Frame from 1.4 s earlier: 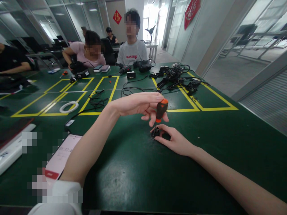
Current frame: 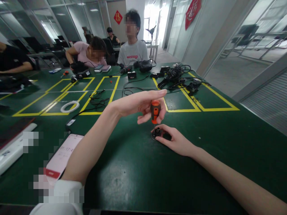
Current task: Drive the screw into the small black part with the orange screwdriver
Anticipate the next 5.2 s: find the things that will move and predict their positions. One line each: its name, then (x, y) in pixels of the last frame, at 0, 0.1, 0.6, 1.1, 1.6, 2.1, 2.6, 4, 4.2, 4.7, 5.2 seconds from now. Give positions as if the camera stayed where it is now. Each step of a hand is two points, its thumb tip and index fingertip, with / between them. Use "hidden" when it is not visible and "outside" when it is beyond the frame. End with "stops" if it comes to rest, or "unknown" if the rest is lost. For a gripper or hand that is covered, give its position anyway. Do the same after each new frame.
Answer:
left hand: (176, 92)/(160, 120) (169, 96)/(163, 118) (171, 107)/(168, 116) (170, 108)/(171, 108) (169, 115)/(171, 109) (169, 106)/(172, 109) (170, 110)/(169, 107) (172, 95)/(168, 111) (174, 100)/(169, 110) (175, 101)/(169, 112) (177, 104)/(167, 110)

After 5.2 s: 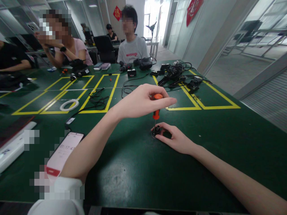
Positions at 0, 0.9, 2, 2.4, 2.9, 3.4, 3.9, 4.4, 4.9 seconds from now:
left hand: (177, 102)/(167, 108) (160, 112)/(181, 103) (163, 114)/(188, 101) (162, 114)/(187, 103) (162, 114)/(186, 104) (163, 111)/(187, 102) (162, 113)/(185, 103) (164, 111)/(184, 104) (162, 111)/(184, 104)

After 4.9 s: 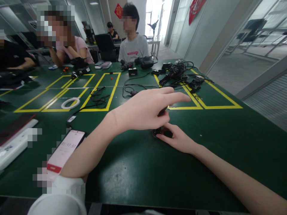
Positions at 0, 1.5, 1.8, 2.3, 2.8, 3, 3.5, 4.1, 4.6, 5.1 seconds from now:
orange and black screwdriver: (161, 113) (139, 135) (139, 135) (139, 135) (137, 133) (138, 127) (155, 115) (157, 115) (162, 114) (164, 115)
left hand: (163, 110)/(186, 103) (160, 132)/(165, 124) (163, 132)/(162, 128) (154, 127)/(163, 121) (144, 127)/(148, 122) (145, 120)/(148, 115) (158, 113)/(157, 112) (162, 113)/(161, 113) (180, 109)/(158, 110) (170, 102)/(184, 106)
right hand: (156, 136)/(155, 132) (166, 135)/(159, 130) (168, 136)/(160, 133) (162, 139)/(158, 128) (156, 140)/(159, 129) (157, 142)/(157, 129) (155, 141)/(159, 135) (155, 140)/(158, 135) stops

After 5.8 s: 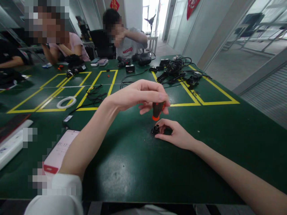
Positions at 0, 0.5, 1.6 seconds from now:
orange and black screwdriver: (157, 113) (160, 105) (161, 113)
left hand: (174, 102)/(165, 106) (185, 95)/(158, 109) (179, 103)/(167, 108)

